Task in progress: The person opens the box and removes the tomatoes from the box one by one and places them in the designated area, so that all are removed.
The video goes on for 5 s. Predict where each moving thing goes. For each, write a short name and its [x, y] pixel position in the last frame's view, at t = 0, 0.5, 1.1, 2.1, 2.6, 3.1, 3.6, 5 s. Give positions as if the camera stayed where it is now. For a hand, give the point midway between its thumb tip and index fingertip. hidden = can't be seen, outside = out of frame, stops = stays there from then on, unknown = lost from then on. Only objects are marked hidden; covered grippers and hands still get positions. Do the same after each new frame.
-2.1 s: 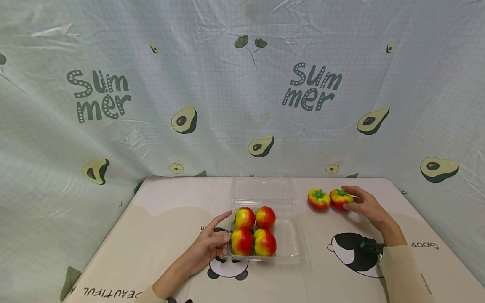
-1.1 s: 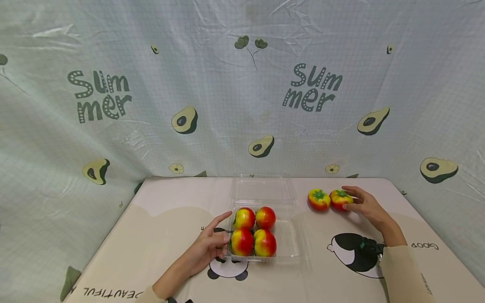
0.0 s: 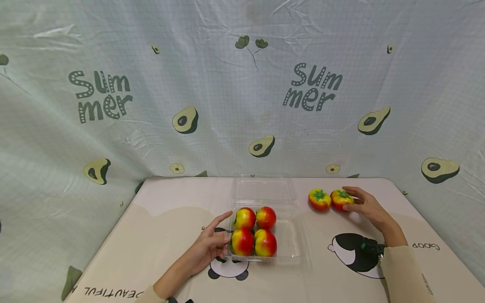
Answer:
right hand: [339, 197] [339, 197] [339, 197] [339, 198] [340, 197] [342, 195] [343, 191] [336, 183]

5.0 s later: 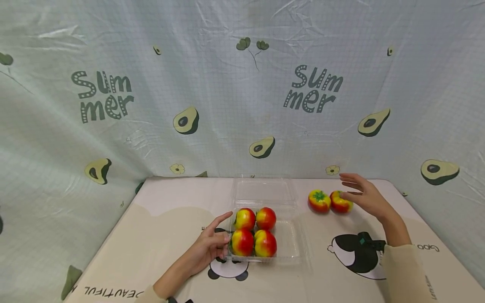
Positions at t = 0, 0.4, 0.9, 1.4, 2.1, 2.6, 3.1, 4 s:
right hand: [336, 184] [330, 181] [320, 182] [310, 185] [277, 194] [263, 203] [259, 214] [258, 220]

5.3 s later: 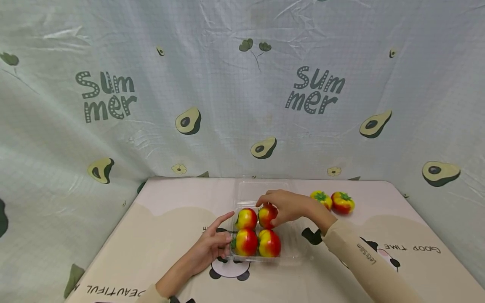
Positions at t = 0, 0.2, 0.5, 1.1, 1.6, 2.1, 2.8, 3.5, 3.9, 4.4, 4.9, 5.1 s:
red and yellow tomato: [268, 216] [269, 216] [271, 214] [274, 208] [280, 201] [289, 199] [304, 201] [312, 201] [318, 199] [327, 195] [333, 193] [335, 192]
right hand: [261, 218] [262, 216] [263, 215] [269, 210] [275, 202] [285, 201] [300, 203] [308, 202] [314, 200] [323, 195] [329, 193] [331, 191]

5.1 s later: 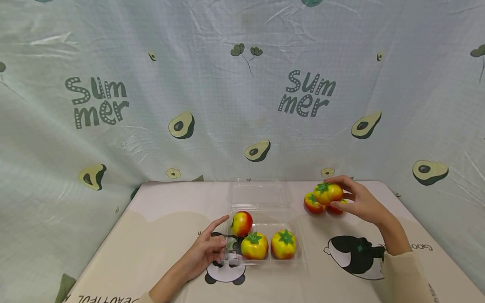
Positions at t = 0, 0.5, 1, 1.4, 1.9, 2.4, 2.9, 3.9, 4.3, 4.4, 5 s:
red and yellow tomato: [328, 194] [335, 192] [340, 190] [343, 190] [346, 189] [348, 189] [350, 189] [355, 191] [358, 192] stops
right hand: [324, 193] [332, 191] [336, 190] [341, 189] [344, 189] [347, 189] [347, 189] [355, 190] stops

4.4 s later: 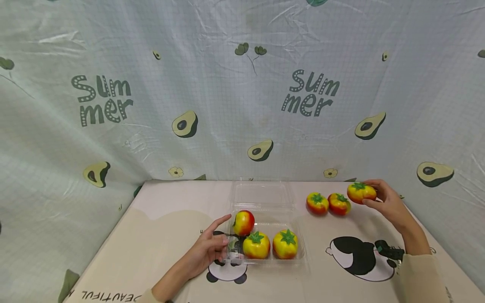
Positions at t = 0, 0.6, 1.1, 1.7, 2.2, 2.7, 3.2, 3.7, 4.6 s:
red and yellow tomato: [361, 193] [362, 194] [362, 197] [361, 199] [360, 202] stops
right hand: [361, 192] [360, 192] [359, 194] [358, 196] [358, 198] [356, 201] stops

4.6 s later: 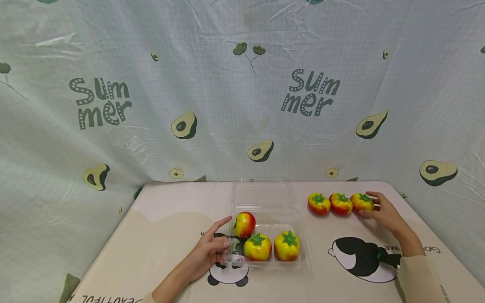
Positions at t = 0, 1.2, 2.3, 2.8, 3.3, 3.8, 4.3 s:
right hand: [360, 202] [362, 205] [363, 205] [365, 203] [367, 198] [365, 192] [357, 188]

